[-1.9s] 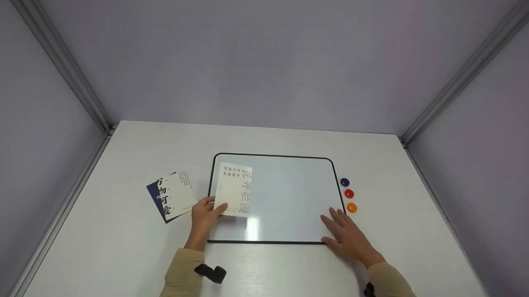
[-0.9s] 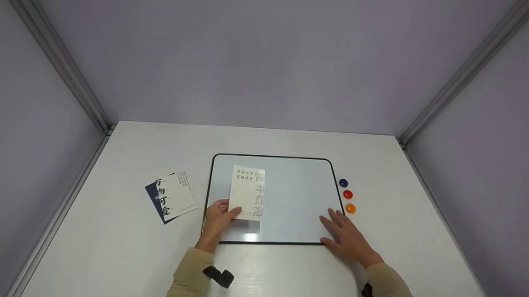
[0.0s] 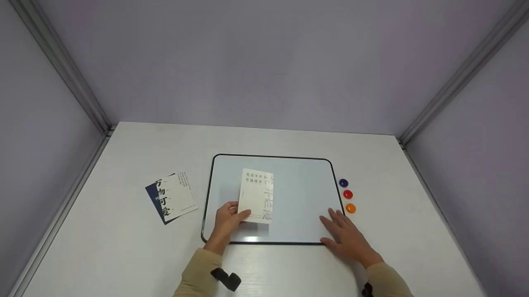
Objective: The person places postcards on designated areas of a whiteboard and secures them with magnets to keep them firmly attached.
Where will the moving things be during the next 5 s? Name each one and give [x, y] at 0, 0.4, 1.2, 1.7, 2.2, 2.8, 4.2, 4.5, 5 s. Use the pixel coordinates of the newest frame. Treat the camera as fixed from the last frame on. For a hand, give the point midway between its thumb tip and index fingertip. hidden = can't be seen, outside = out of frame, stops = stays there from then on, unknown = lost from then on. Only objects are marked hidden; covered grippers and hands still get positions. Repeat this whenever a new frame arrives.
cream postcard with gray Chinese characters: [256, 196] [261, 199] [265, 203] [265, 203] [270, 205] [275, 208] [279, 210] stops
left hand: [248, 206] [253, 209] [256, 213] [257, 213] [261, 214] [266, 216] [273, 217] stops

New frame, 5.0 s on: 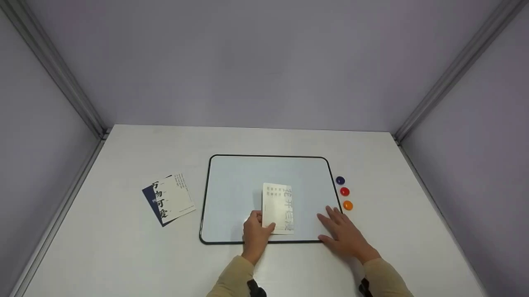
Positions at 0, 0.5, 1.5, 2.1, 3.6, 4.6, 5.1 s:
left hand: [271, 217] [270, 218] [266, 217] [266, 216] [274, 232] stops

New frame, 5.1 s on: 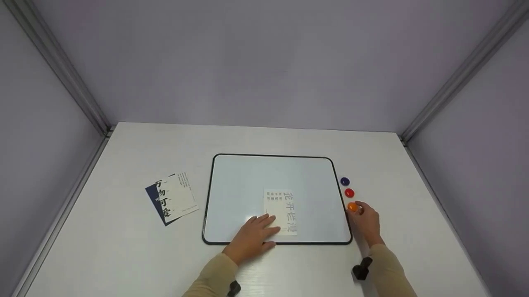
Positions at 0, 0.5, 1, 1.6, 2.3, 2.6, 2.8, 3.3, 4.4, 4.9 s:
orange round magnet: [352, 207] [353, 207] [353, 206] [352, 202] [338, 197] [333, 196] [329, 195] [316, 194] [301, 194] [295, 194]
right hand: [351, 205] [352, 206] [353, 204] [351, 200] [338, 196] [332, 195] [328, 195] [315, 194] [301, 193] [295, 193]

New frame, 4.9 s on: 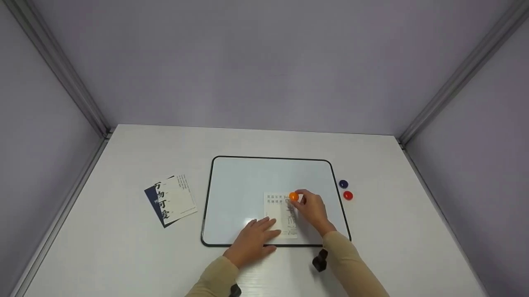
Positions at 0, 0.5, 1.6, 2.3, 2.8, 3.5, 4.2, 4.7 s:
orange round magnet: [293, 196] [287, 196] [281, 192] stops
right hand: [293, 196] [287, 195] [281, 190] [281, 189] [278, 189] [279, 188] [282, 189] [284, 192]

